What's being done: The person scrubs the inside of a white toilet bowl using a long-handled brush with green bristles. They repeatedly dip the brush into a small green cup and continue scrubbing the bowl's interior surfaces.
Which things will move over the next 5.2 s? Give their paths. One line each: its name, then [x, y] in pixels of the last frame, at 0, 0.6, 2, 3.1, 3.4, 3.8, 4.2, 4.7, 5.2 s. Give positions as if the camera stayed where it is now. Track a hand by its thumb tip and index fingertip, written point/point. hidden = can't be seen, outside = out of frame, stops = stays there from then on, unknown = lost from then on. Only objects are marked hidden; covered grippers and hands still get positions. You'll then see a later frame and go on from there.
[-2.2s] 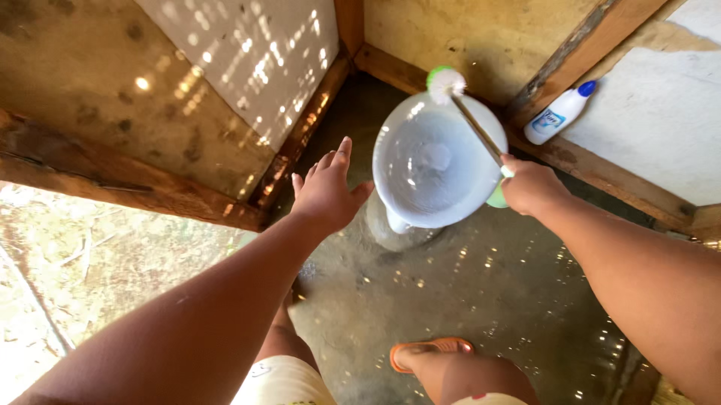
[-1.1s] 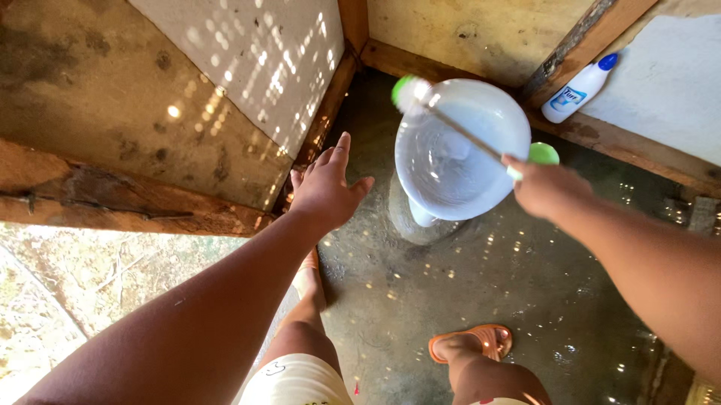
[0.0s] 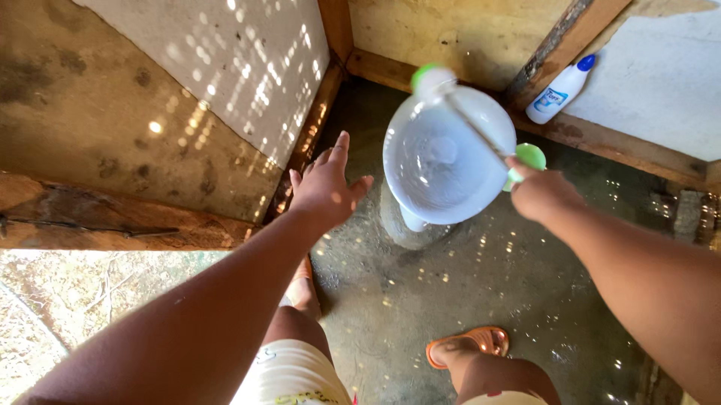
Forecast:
long-handled white and green toilet brush: [469, 121] [464, 122] [442, 177] [436, 189] [437, 193] [432, 240] [470, 260] [496, 252] [542, 237]
left hand: [368, 181]/[340, 132] [371, 190]/[345, 141] [369, 188]/[347, 137] [363, 199]/[346, 148] [371, 197]/[354, 145] [378, 195]/[362, 140] [387, 167]/[380, 94] [397, 146]/[369, 59] [428, 193]/[373, 120]
right hand: [518, 190]/[512, 160] [509, 189]/[505, 158] [471, 244]/[476, 216] [441, 255]/[448, 247] [444, 258]/[456, 230] [466, 326]/[464, 277] [516, 331]/[504, 299] [570, 311]/[553, 276] [630, 288]/[604, 258]

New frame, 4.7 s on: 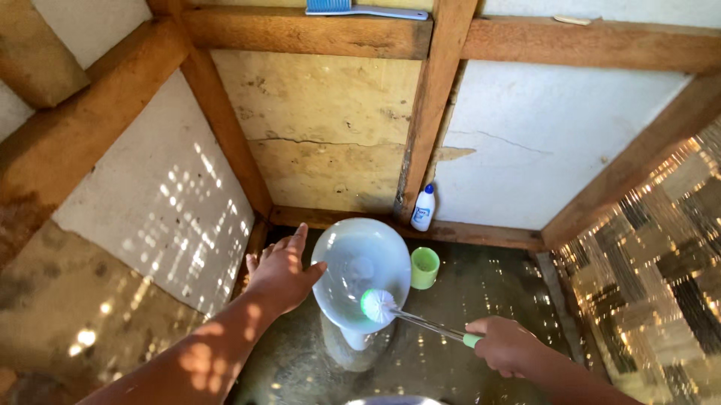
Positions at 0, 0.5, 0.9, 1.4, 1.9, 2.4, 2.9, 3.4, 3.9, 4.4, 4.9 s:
long-handled white and green toilet brush: [422, 322] [448, 303] [452, 300] [446, 282] [446, 313] [458, 303] [450, 311] [443, 288] [430, 248] [429, 233] [428, 231]
left hand: [325, 267]/[300, 223] [349, 291]/[308, 256] [348, 304]/[309, 266] [343, 309]/[312, 270] [355, 310]/[316, 279] [384, 311]/[341, 287] [389, 306]/[345, 285] [389, 307]/[345, 288] [386, 312]/[343, 292] [381, 317]/[337, 298] [383, 324]/[339, 304]
right hand: [479, 351]/[467, 330] [509, 323]/[493, 307] [506, 333]/[492, 313] [488, 318]/[474, 297] [515, 359]/[495, 335] [546, 335]/[512, 313] [539, 331]/[504, 312] [519, 303]/[483, 287] [487, 251]/[472, 248] [487, 230]/[468, 228] [470, 226]/[470, 225]

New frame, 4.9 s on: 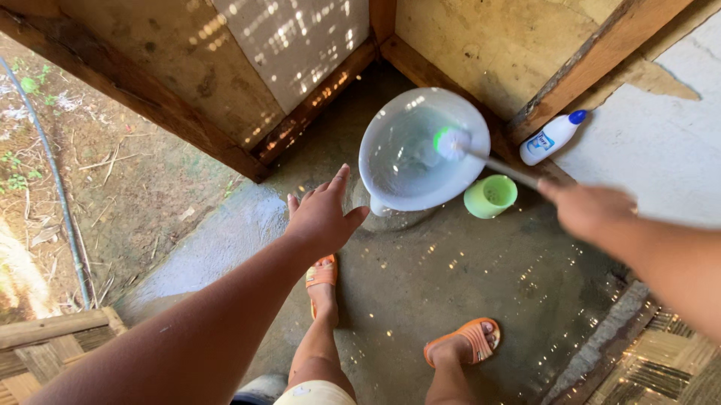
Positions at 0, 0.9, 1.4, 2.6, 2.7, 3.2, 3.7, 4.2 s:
long-handled white and green toilet brush: [493, 164] [433, 214] [424, 198] [422, 211] [419, 222] [419, 195] [422, 184] [436, 182]
left hand: [368, 212]/[341, 164] [362, 219]/[339, 171] [368, 213]/[347, 163] [397, 153]/[398, 100] [398, 149]/[398, 97] [398, 149]/[396, 97] [396, 157]/[393, 105] [395, 158]/[390, 107]
right hand: [546, 190]/[547, 191] [483, 279]/[478, 247] [461, 260]/[460, 228] [446, 275]/[446, 239] [452, 296]/[452, 259] [434, 269]/[444, 236] [430, 256]/[443, 224] [445, 241]/[454, 212]

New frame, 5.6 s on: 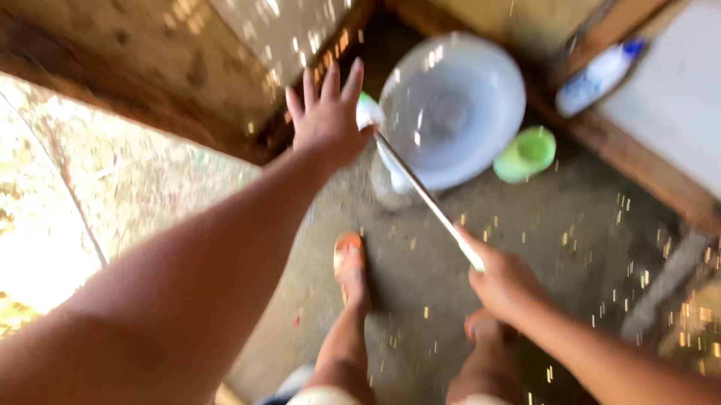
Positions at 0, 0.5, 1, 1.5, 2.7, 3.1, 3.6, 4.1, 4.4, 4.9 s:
long-handled white and green toilet brush: [417, 183] [433, 176] [443, 144] [486, 172] [573, 114] [564, 125] [579, 109] [563, 115] [564, 130] [569, 128]
left hand: [377, 128]/[359, 60] [361, 128]/[337, 65] [352, 138]/[328, 78] [374, 135]/[349, 73] [461, 148]/[432, 96] [464, 147]/[433, 96] [458, 149]/[426, 99] [458, 153]/[425, 101] [455, 156]/[425, 105] [446, 160]/[412, 105]
right hand: [480, 276]/[466, 231] [486, 271]/[485, 227] [470, 221]/[473, 182] [541, 242]/[538, 214] [596, 90]/[586, 24] [580, 112]/[551, 55] [637, 67]/[588, 43] [589, 98]/[546, 71] [587, 115]/[554, 77] [615, 120]/[612, 117]

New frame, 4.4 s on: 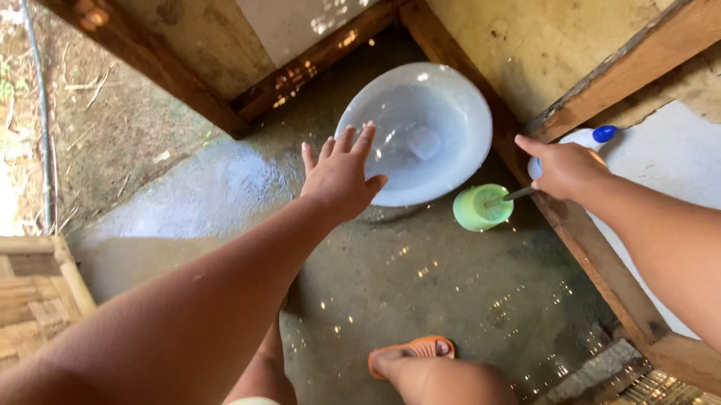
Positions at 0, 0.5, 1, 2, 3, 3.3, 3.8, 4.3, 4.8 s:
long-handled white and green toilet brush: [516, 195] [523, 195] [534, 213] [390, 235] [400, 209] [378, 221] [366, 229] [362, 235] [375, 195]
left hand: [384, 180]/[371, 121] [370, 180]/[354, 116] [351, 185]/[340, 113] [275, 108]/[282, 11] [304, 166]/[313, 88] [306, 169]/[318, 95] [307, 180]/[322, 111] [290, 176]/[300, 106] [287, 173]/[295, 104]
right hand: [539, 187]/[522, 141] [564, 201]/[565, 198] [601, 237]/[587, 219] [437, 313]/[437, 285] [414, 279]/[429, 249] [400, 313]/[412, 275] [382, 322]/[375, 277] [380, 340]/[385, 298] [393, 288]/[392, 251]

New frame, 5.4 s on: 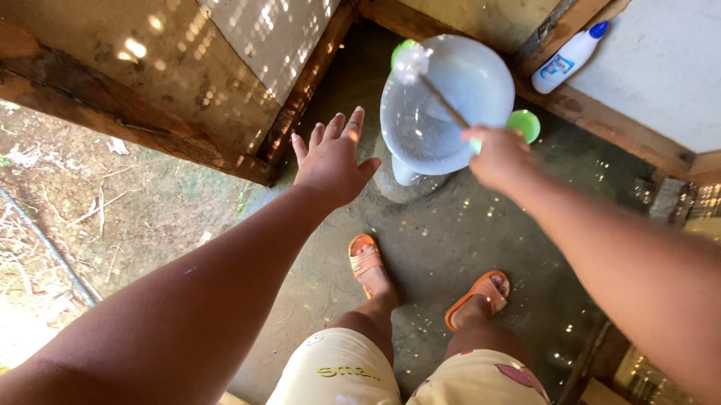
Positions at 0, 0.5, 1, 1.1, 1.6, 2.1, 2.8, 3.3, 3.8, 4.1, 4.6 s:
long-handled white and green toilet brush: [440, 98] [442, 101] [451, 85] [462, 88] [447, 105] [456, 89] [431, 136] [448, 82] [570, 83] [593, 72] [557, 24]
left hand: [376, 165]/[355, 107] [374, 164]/[353, 107] [372, 161]/[352, 105] [371, 175]/[352, 116] [367, 168]/[347, 111] [368, 167]/[348, 111] [371, 163]/[349, 108] [374, 160]/[353, 102] [421, 118]/[389, 56] [479, 95]/[439, 39] [489, 92]/[440, 50]
right hand: [473, 161]/[462, 136] [473, 166]/[462, 142] [471, 147]/[464, 125] [476, 137]/[467, 114] [465, 161]/[458, 138] [470, 151]/[461, 129] [470, 210]/[452, 196] [497, 135]/[488, 102] [644, 138]/[622, 103] [683, 108]/[659, 83] [654, 39]/[618, 26]

